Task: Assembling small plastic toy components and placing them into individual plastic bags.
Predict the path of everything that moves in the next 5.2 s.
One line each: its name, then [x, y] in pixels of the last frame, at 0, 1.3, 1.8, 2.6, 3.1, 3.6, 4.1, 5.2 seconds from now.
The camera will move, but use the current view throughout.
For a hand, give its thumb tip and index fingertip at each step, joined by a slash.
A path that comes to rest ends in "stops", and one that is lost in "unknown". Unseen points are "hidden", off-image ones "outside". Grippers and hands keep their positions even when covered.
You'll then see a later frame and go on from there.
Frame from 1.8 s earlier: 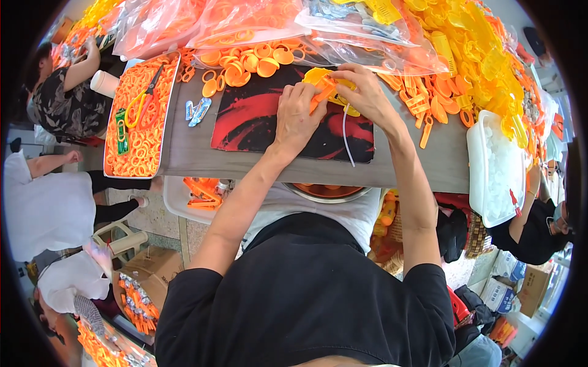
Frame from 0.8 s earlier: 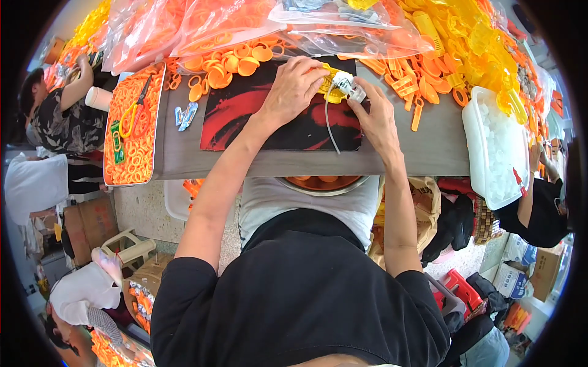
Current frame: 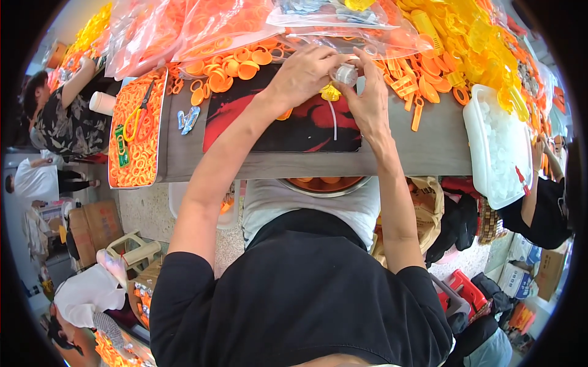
yellow toy gun shell with orange insert: [328, 90] [316, 88] [323, 85] [314, 87] [309, 87] [308, 99] [296, 87] [300, 90]
white motor unit with tube and orange battery case: [345, 74] [322, 71] [317, 68] [329, 69] [331, 69] [320, 88] [322, 81] [327, 83]
orange ring trigger: [417, 114] [417, 114] [417, 114] [417, 114] [417, 114] [412, 110] [406, 105] hidden
left hand: [328, 76]/[345, 58] [318, 81]/[321, 57] [314, 78]/[318, 55] [316, 77]/[333, 63] [320, 78]/[330, 62] [309, 92]/[314, 75] [292, 84]/[294, 70] [308, 91]/[303, 76]
right hand: [338, 78]/[355, 51] [320, 96]/[320, 88] [327, 104]/[342, 62] [329, 101]/[347, 56] [320, 92]/[345, 53] [396, 105]/[401, 96] [389, 100]/[391, 96] [316, 114]/[309, 101]

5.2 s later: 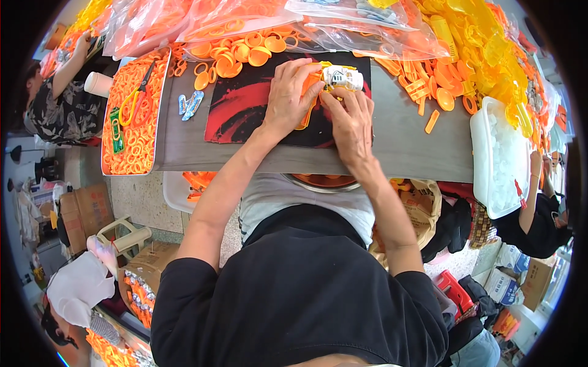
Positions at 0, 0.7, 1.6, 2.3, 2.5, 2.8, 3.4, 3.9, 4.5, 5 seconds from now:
yellow toy gun shell with orange insert: [314, 83] [310, 78] [291, 79] [292, 80] [312, 89] [323, 89] [298, 83] [305, 90] [380, 109] [445, 112]
white motor unit with tube and orange battery case: [343, 78] [323, 75] [323, 77] [324, 76] [326, 79] [335, 78] [328, 62] [328, 80] [408, 94] [460, 111]
left hand: [322, 84]/[318, 68] [319, 76]/[312, 63] [325, 124]/[331, 114] [262, 83]/[273, 83] [313, 78]/[320, 66] [315, 76]/[327, 64] [309, 67]/[330, 48] [317, 86]/[333, 62] [281, 74]/[290, 59] [308, 83]/[312, 72]
right hand: [328, 109]/[323, 95] [336, 92]/[334, 73] [325, 85]/[332, 75] [326, 86]/[334, 76] [324, 88]/[332, 76] [324, 103]/[344, 59] [318, 90]/[348, 48] [328, 104]/[344, 64] [398, 112]/[404, 95] outside

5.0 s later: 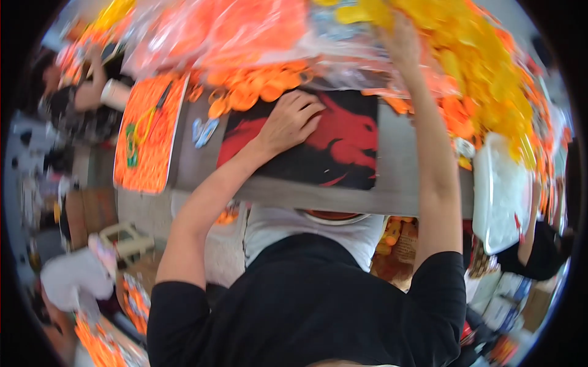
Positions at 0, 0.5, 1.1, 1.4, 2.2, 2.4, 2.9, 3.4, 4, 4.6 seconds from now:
yellow toy gun shell: [366, 12] [327, 111] [323, 120] [331, 120] [326, 125] [326, 125] [326, 125] [315, 119] [328, 117] [310, 123]
white motor unit with tube and orange battery case: hidden hidden hidden [215, 177] [176, 200] [208, 192] [377, 188] [363, 154] [358, 153] [351, 157]
left hand: [314, 120]/[318, 110] [278, 101]/[280, 96] [198, 177]/[194, 178] [217, 174]/[208, 170] [186, 204]/[148, 199] [223, 192]/[178, 187] [302, 153]/[289, 128] [313, 115]/[299, 98] [314, 115]/[317, 102] [303, 120]/[297, 102]
right hand: [375, 26]/[383, 14] [343, 120]/[342, 100] [338, 134]/[342, 118] [346, 133]/[349, 119] [236, 203]/[226, 187] [263, 186]/[251, 169] [429, 141]/[408, 128] [340, 130]/[343, 127] [335, 131]/[345, 128] [321, 129]/[332, 127]

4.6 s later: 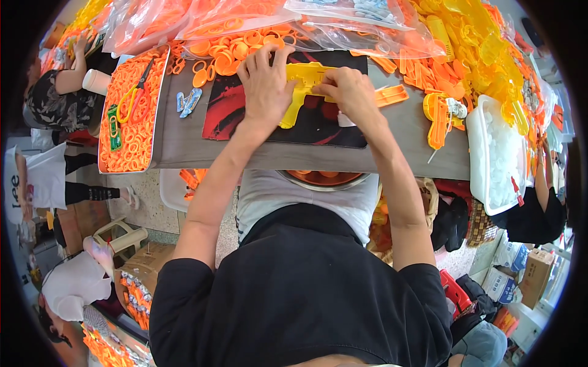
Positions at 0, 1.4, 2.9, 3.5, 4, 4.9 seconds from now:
yellow toy gun shell: [304, 83] [315, 77] [304, 74] [311, 76] [328, 80] [336, 91]
white motor unit with tube and orange battery case: [347, 118] [336, 96] [326, 112] [329, 108] [331, 111] [353, 76]
left hand: [296, 81]/[290, 63] [305, 79]/[291, 61] [303, 97]/[304, 80] [303, 95]/[303, 79] [319, 84]/[319, 76] [336, 81]/[350, 58]
right hand: [315, 90]/[327, 89] [294, 128]/[303, 102] [321, 84]/[314, 64] [342, 109]/[329, 84] [343, 116]/[328, 96] [363, 58]/[362, 83]

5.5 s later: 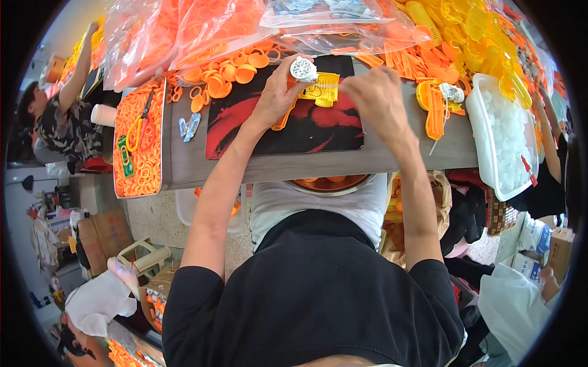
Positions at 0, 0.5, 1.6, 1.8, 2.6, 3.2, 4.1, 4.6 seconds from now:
yellow toy gun shell: [319, 89] [318, 89] [309, 90] [307, 90] [318, 85] [313, 91] [321, 93] [294, 91]
white motor unit with tube and orange battery case: [302, 71] [305, 71] [317, 75] [314, 75] [312, 67] [326, 77] [335, 78] [316, 87]
left hand: [313, 83]/[307, 60] [311, 85]/[304, 59] [315, 86]/[313, 62] [312, 86]/[309, 62] [305, 79]/[311, 57] [309, 83]/[327, 64] [324, 89]/[330, 68] [279, 77]/[283, 64]
right hand: [346, 92]/[346, 91] [335, 97]/[338, 94] [308, 104]/[312, 91] [318, 105]/[318, 95] [318, 102]/[342, 59] [319, 102]/[344, 58] [323, 100]/[347, 61] [319, 110]/[324, 72]

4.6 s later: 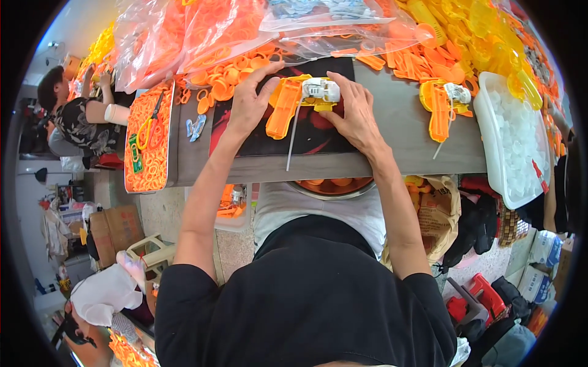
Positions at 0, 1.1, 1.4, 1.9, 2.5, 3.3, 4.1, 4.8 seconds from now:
left hand: [284, 80]/[288, 67] [311, 110]/[319, 94] [315, 110]/[320, 95] [321, 103]/[316, 89] [315, 135]/[318, 105] [303, 133]/[311, 105] [308, 130]/[301, 98] [312, 130]/[303, 99]
right hand: [324, 114]/[329, 75] [326, 102]/[324, 87] [329, 103]/[333, 81] [329, 106]/[330, 83] [334, 104]/[333, 84] [372, 56]/[374, 55] [344, 64]/[351, 70] [321, 46]/[322, 29]

